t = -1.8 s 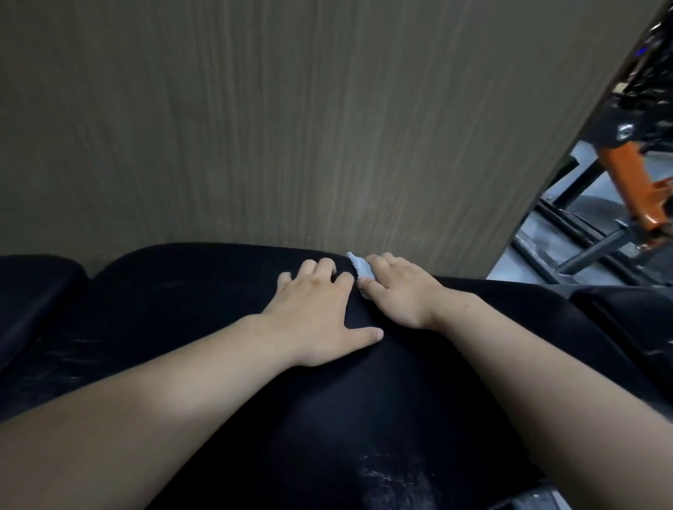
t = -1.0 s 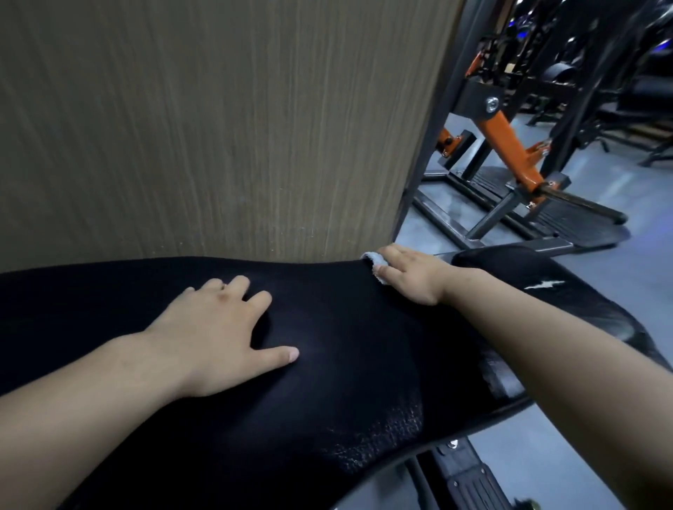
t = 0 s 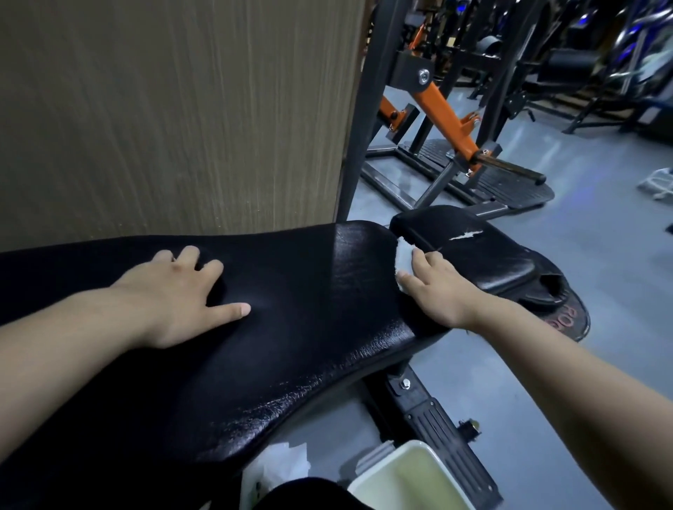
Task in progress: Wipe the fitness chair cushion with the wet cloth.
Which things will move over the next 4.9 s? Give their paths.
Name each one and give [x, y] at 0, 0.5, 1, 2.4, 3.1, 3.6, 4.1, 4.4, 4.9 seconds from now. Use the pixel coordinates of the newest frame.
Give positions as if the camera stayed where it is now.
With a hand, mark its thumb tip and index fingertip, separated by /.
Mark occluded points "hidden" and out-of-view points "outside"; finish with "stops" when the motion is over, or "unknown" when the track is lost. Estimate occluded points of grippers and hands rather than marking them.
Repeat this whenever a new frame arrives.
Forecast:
light blue cloth: [404, 260] [417, 315] [420, 326] outside outside outside outside outside outside
left hand: [251, 304]/[218, 275] [250, 305]/[213, 277] [247, 303]/[210, 272] outside outside outside outside outside unknown
right hand: [400, 270]/[411, 256] [410, 343]/[427, 294] [432, 338]/[418, 296] outside/[52, 484] outside outside outside outside outside

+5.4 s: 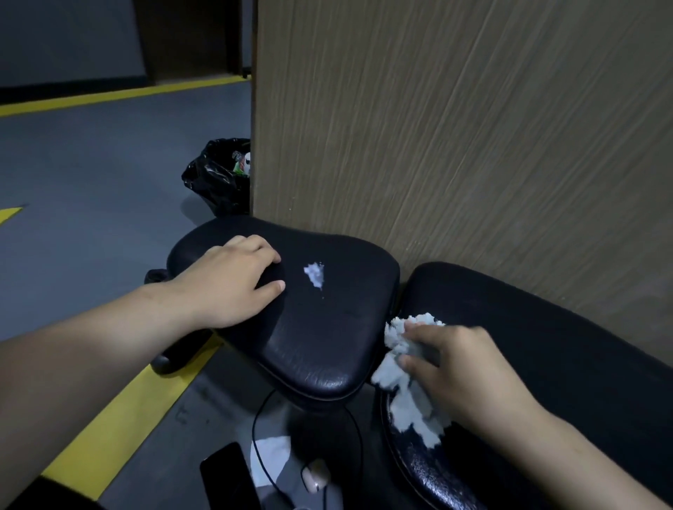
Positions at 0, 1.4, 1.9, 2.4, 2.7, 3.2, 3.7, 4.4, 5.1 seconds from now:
light blue cloth: [408, 379] [329, 336] [338, 251] [300, 346] [305, 279] [288, 280] [208, 271] [302, 337] [215, 240]
left hand: [286, 278]/[282, 253] [280, 287]/[275, 241] [271, 287]/[268, 238] [241, 293]/[239, 237] [242, 296]/[233, 232] [229, 295]/[223, 226] [185, 319]/[188, 220] [202, 314]/[190, 226] [209, 316]/[184, 219]
right hand: [395, 357]/[400, 332] [311, 346]/[336, 291] [340, 246]/[356, 227] [285, 379]/[311, 335] [297, 277]/[321, 240] [278, 284]/[297, 243] [197, 283]/[220, 230] [280, 344]/[311, 311] [212, 235]/[226, 204]

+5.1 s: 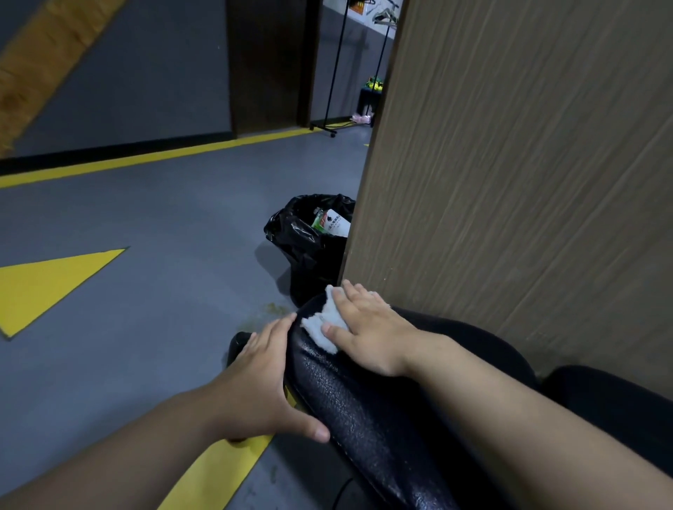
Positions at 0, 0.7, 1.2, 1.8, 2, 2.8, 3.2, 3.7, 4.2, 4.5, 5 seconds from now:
light blue cloth: [324, 324] [405, 367] [344, 307] [367, 302] [426, 320] [488, 348] [513, 413] [457, 486] [422, 479] [344, 397] [339, 383]
left hand: [333, 435]/[298, 303] [335, 440]/[304, 303] [329, 442]/[308, 304] [333, 440]/[305, 301] [334, 443]/[306, 302] [335, 443]/[312, 312] [333, 436]/[315, 314] [341, 446]/[307, 315] [324, 433]/[299, 309] [302, 410]/[293, 314] [302, 378]/[293, 329]
right hand: [325, 322]/[334, 282] [398, 378]/[400, 321] [338, 326]/[356, 314] [368, 296]/[374, 310] [431, 321]/[432, 330] [491, 360]/[498, 344] [508, 442]/[528, 391] outside/[468, 462] [413, 508]/[447, 441] [327, 419]/[379, 359] [336, 409]/[372, 369]

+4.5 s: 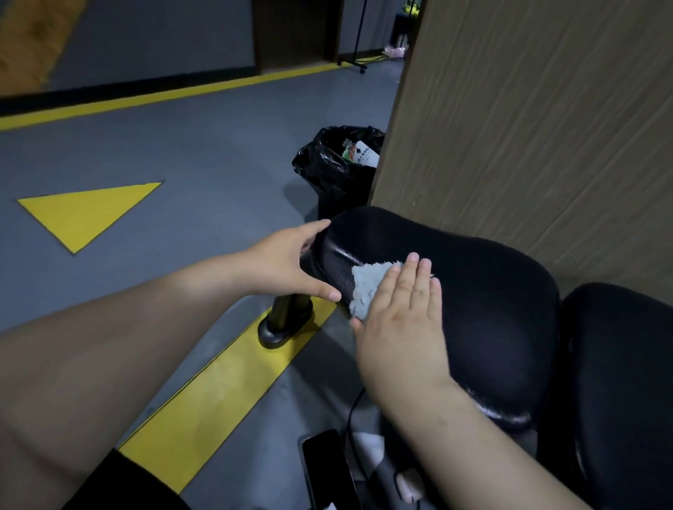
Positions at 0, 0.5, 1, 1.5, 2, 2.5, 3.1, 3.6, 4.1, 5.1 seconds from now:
light blue cloth: [373, 286] [366, 273] [311, 225] [338, 210] [363, 229] [510, 320] [524, 314] [546, 303] [549, 341] [474, 272]
left hand: [334, 299]/[326, 222] [336, 270]/[326, 235] [299, 224]/[312, 218] [349, 272]/[332, 231] [350, 277]/[330, 235] [363, 273]/[351, 220] [516, 329]/[478, 301] [473, 297]/[482, 284] [525, 386]/[462, 364] [412, 222]/[420, 223]
right hand: [357, 304]/[408, 254] [366, 294]/[400, 269] [319, 237]/[342, 200] [341, 203]/[351, 217] [365, 241]/[367, 201] [500, 341]/[509, 279] [512, 279]/[503, 249] [565, 306]/[578, 299] [561, 367]/[539, 337] [524, 276]/[524, 268]

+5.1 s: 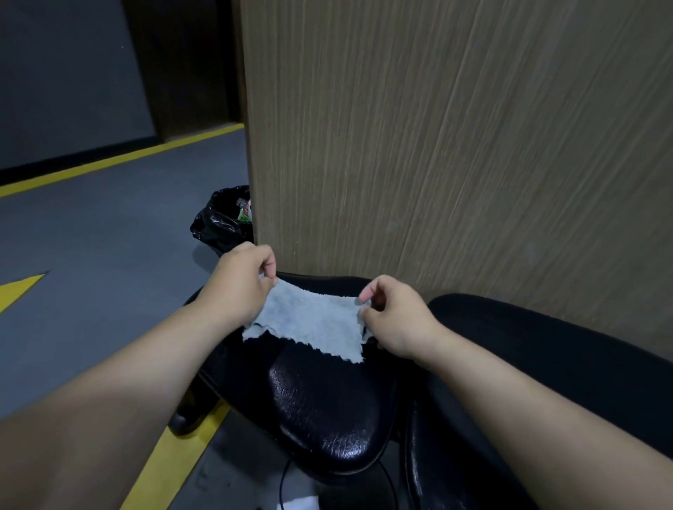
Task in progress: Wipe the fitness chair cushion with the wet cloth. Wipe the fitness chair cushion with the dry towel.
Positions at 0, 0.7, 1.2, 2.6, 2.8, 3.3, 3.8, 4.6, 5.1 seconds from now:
light blue cloth: [310, 319] [295, 315] [295, 315] hidden hidden hidden hidden hidden hidden
left hand: [266, 279]/[267, 280] [425, 335]/[397, 290] outside outside outside unknown
right hand: [367, 308]/[364, 302] [476, 345]/[474, 299] outside outside outside unknown

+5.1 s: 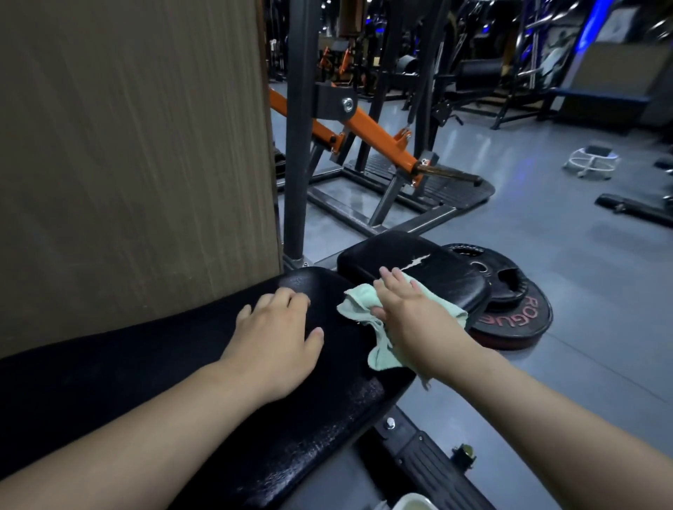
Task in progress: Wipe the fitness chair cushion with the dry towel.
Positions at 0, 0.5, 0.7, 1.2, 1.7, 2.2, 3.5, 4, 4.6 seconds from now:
light green towel: [391, 321] [409, 302] [385, 276] [403, 290] [366, 259] [413, 296] [440, 310] [440, 298] [359, 258]
left hand: [325, 318]/[310, 293] [383, 361]/[325, 286] stops
right hand: [376, 305]/[377, 274] [392, 300]/[400, 269] [366, 279]/[374, 248] [385, 296]/[376, 263] [344, 262]/[343, 238] [393, 304]/[380, 272] [428, 304]/[418, 274] [424, 294]/[415, 268] [341, 263]/[334, 236]

